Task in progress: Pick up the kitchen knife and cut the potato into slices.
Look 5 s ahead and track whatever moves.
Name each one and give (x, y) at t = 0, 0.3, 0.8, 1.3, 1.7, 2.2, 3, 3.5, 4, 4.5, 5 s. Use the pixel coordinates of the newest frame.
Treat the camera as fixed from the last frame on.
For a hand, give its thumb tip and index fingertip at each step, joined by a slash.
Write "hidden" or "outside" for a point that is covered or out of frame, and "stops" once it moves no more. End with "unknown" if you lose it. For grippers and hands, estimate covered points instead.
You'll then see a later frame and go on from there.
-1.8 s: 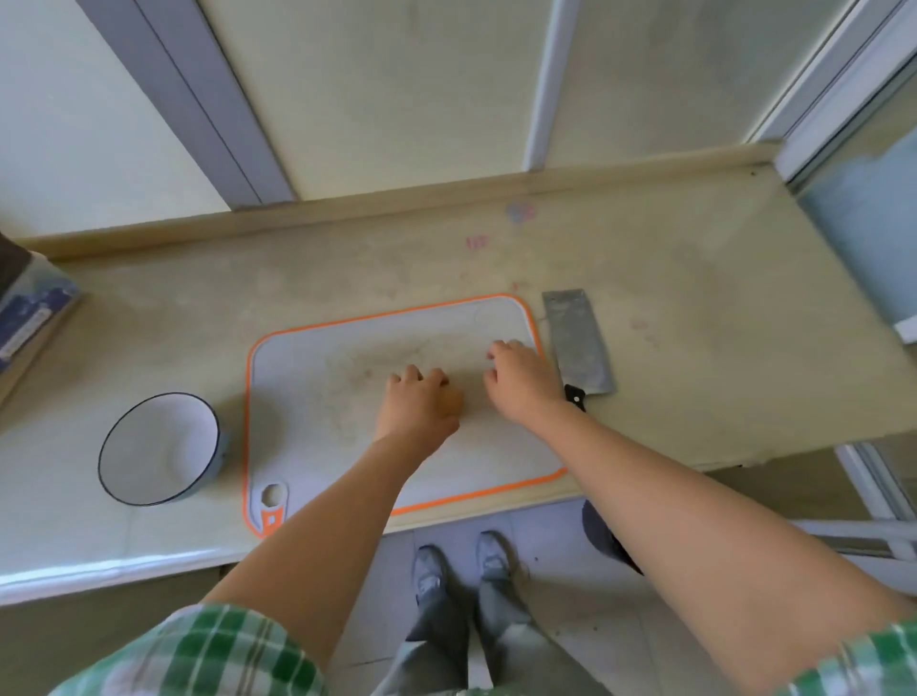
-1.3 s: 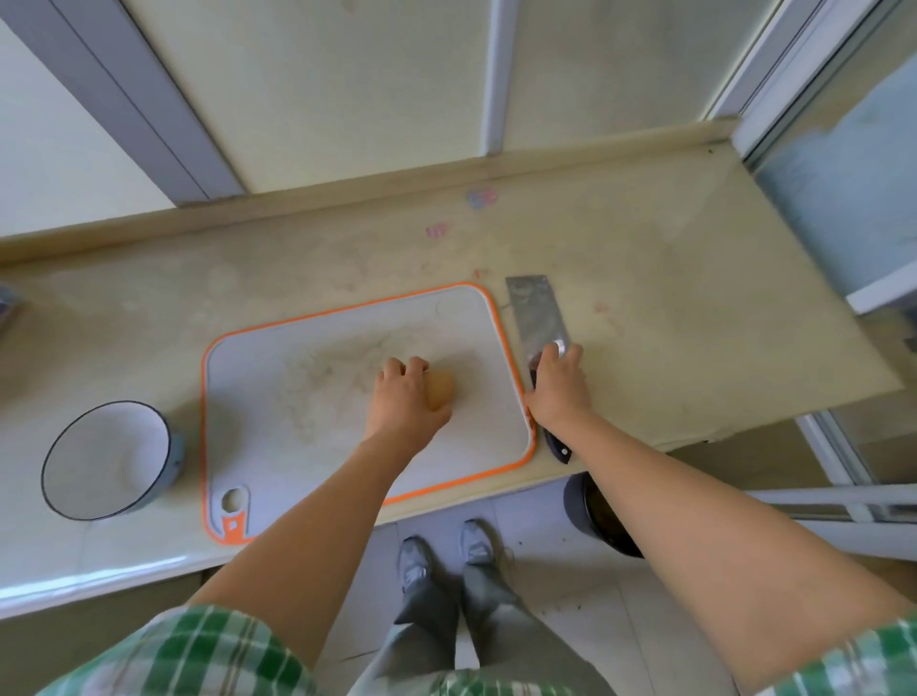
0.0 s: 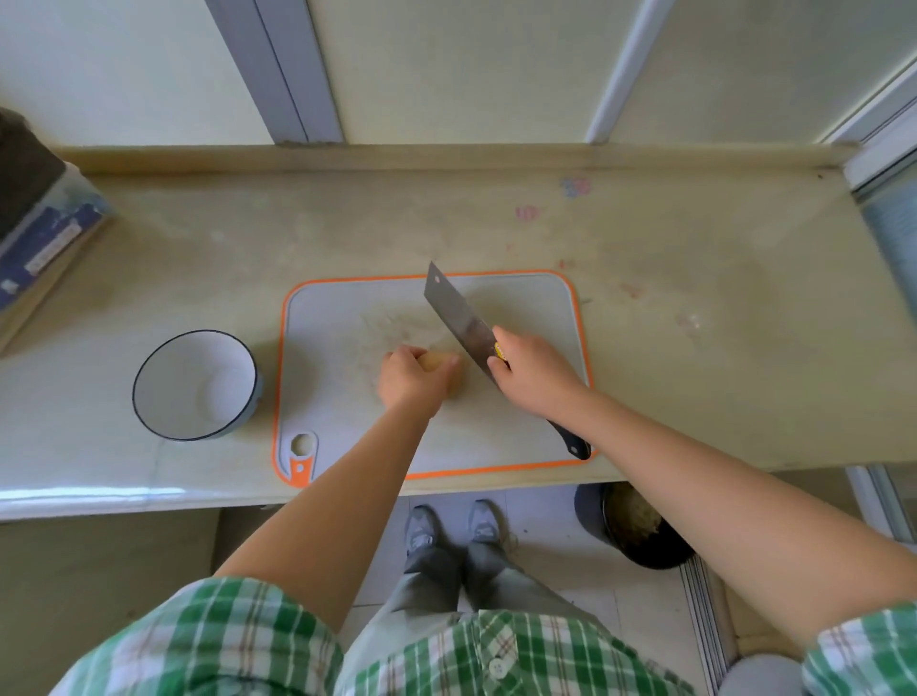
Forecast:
kitchen cleaver with black handle: (470, 327) (474, 341) (463, 344) (468, 331) (468, 347) (461, 340) (460, 344) (462, 334) (464, 349) (448, 345) (457, 342)
right hand: (492, 354)/(498, 354) (501, 364)/(503, 363) (486, 380)/(492, 376) (493, 360)/(502, 360) (496, 375)/(502, 375) (486, 376)/(494, 375) (487, 374)/(491, 374) (483, 371)/(490, 370) (496, 378)/(507, 385) (475, 385)/(475, 359) (486, 370)/(495, 371)

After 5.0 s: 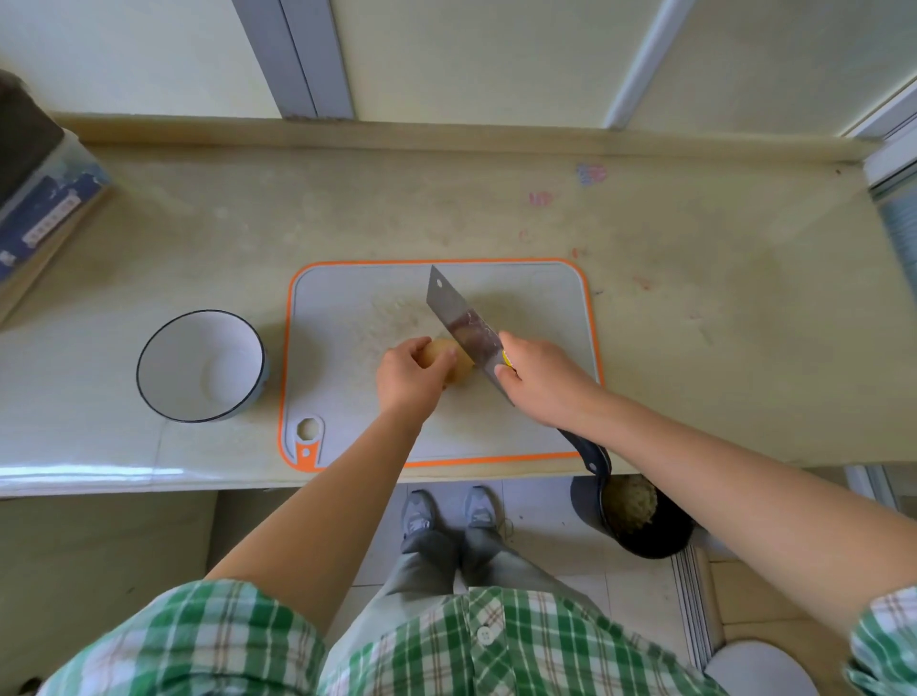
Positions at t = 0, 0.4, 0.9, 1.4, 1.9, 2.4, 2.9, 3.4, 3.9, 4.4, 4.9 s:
kitchen cleaver with black handle: (471, 330) (474, 334) (454, 330) (474, 337) (454, 335) (477, 321) (465, 341) (447, 333) (466, 337) (452, 333) (457, 324)
right hand: (499, 359)/(508, 361) (499, 365)/(511, 371) (479, 368)/(485, 361) (503, 364)/(515, 371) (481, 377)/(486, 373) (504, 352)/(518, 354) (493, 377)/(502, 382) (472, 378)/(479, 378) (494, 366)/(508, 368) (477, 373)/(484, 375) (478, 362)/(488, 360)

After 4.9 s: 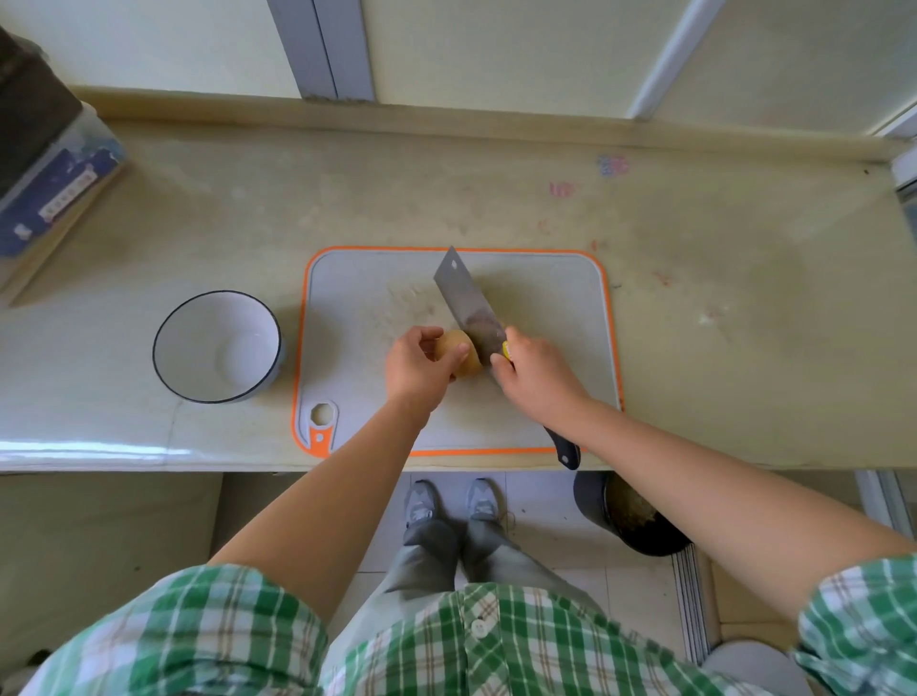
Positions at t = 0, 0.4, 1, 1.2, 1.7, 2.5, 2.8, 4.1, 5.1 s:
kitchen cleaver with black handle: (476, 313) (488, 329) (466, 331) (468, 329) (484, 331) (455, 319) (475, 311) (449, 322) (461, 319)
right hand: (496, 352)/(506, 350) (515, 362)/(530, 372) (492, 378)/(500, 380) (493, 377)/(502, 376) (510, 363)/(520, 365) (481, 365)/(487, 367) (492, 350)/(505, 351) (479, 368)/(482, 366) (492, 355)/(494, 343)

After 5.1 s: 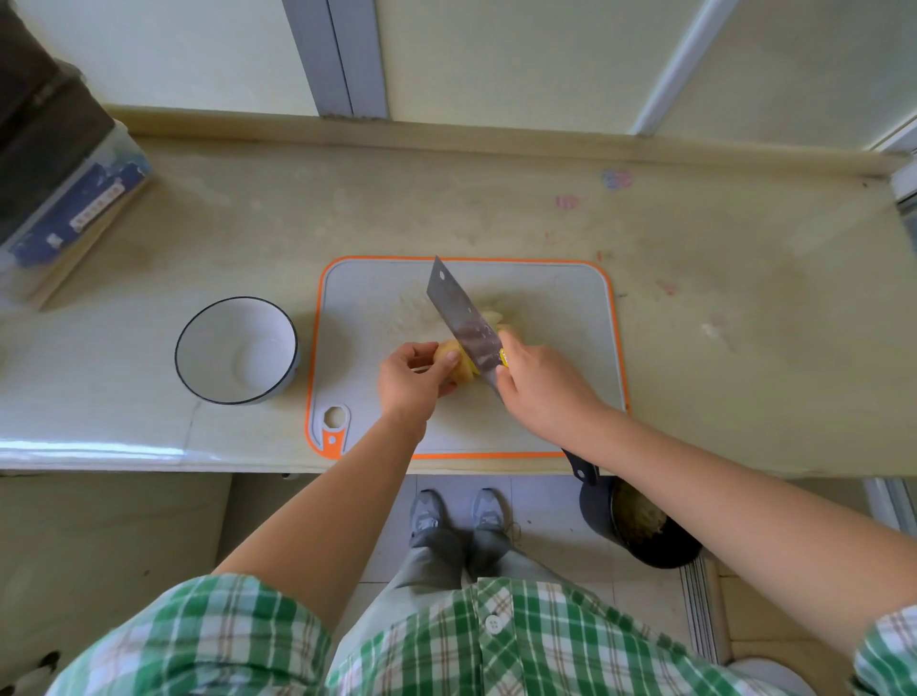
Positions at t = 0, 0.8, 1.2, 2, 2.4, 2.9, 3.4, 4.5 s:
kitchen cleaver with black handle: (471, 324) (459, 332) (443, 329) (472, 334) (469, 334) (448, 325) (455, 324) (477, 347)
right hand: (501, 359)/(503, 347) (489, 373)/(487, 362) (483, 376)/(475, 362) (505, 369)/(502, 356) (499, 368)/(504, 366) (476, 369)/(476, 359) (481, 356)/(487, 353) (515, 375)/(525, 383)

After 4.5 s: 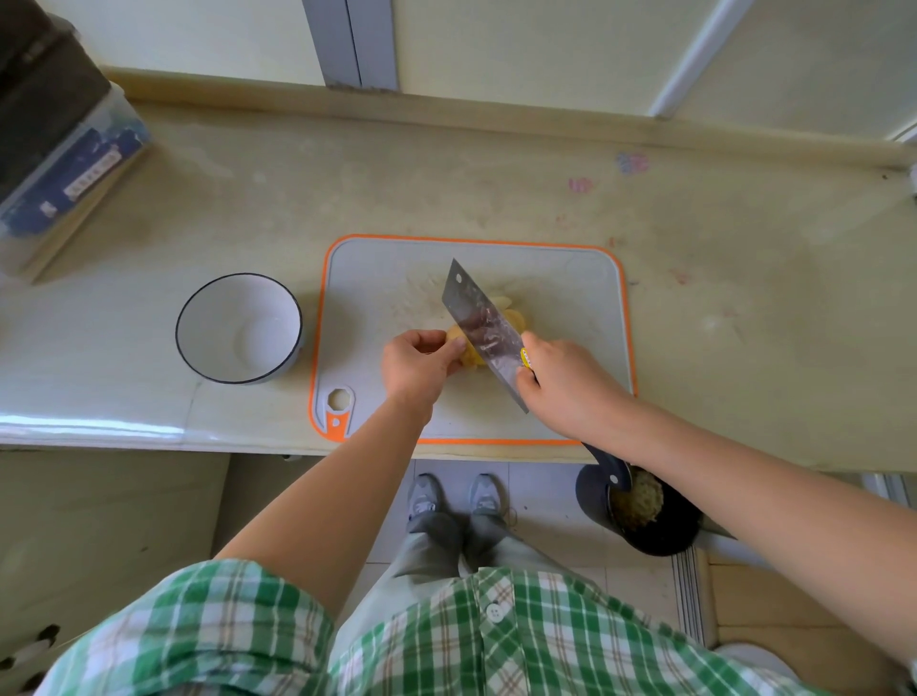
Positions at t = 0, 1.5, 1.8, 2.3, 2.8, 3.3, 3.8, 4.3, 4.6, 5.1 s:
kitchen cleaver with black handle: (489, 332) (485, 317) (484, 323) (466, 315) (455, 309) (453, 310) (479, 308) (475, 311) (467, 304) (459, 304)
right hand: (527, 362)/(538, 370) (516, 349)/(524, 352) (519, 358)/(528, 365) (493, 352)/(500, 355) (479, 350)/(482, 348) (475, 360)/(481, 351) (509, 344)/(519, 346) (504, 346)/(512, 350) (492, 343)/(499, 344) (478, 347)/(485, 350)

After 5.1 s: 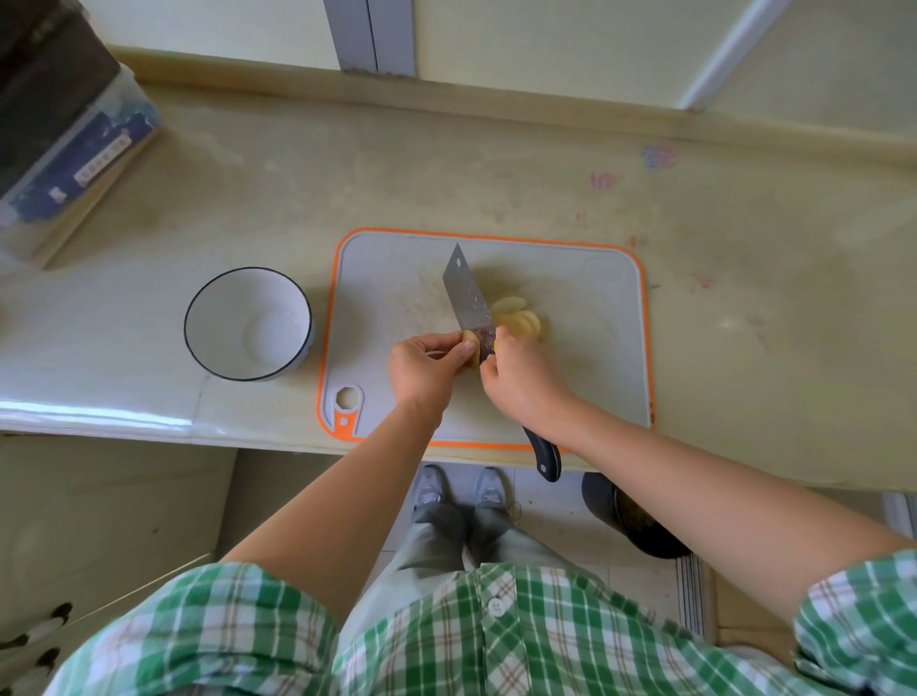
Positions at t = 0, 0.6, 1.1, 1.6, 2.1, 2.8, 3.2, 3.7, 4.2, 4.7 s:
kitchen cleaver with black handle: (473, 306) (468, 303) (451, 318) (452, 312) (447, 318) (454, 310) (453, 316) (435, 307) (456, 307) (459, 322)
peeled yellow potato: (470, 346) (471, 347) (431, 339) (434, 336) (435, 338) (438, 336) stops
left hand: (472, 344)/(466, 338) (473, 363)/(471, 329) (435, 334)/(428, 353) (445, 340)/(440, 339) stops
right hand: (492, 351)/(499, 355) (490, 355)/(494, 354) (478, 355)/(481, 355) (484, 347)/(491, 349) (479, 354)/(481, 355) (486, 347)/(496, 347) (485, 352)/(493, 356) (466, 349)/(473, 349) (492, 339)/(501, 344) (496, 350)/(508, 359)

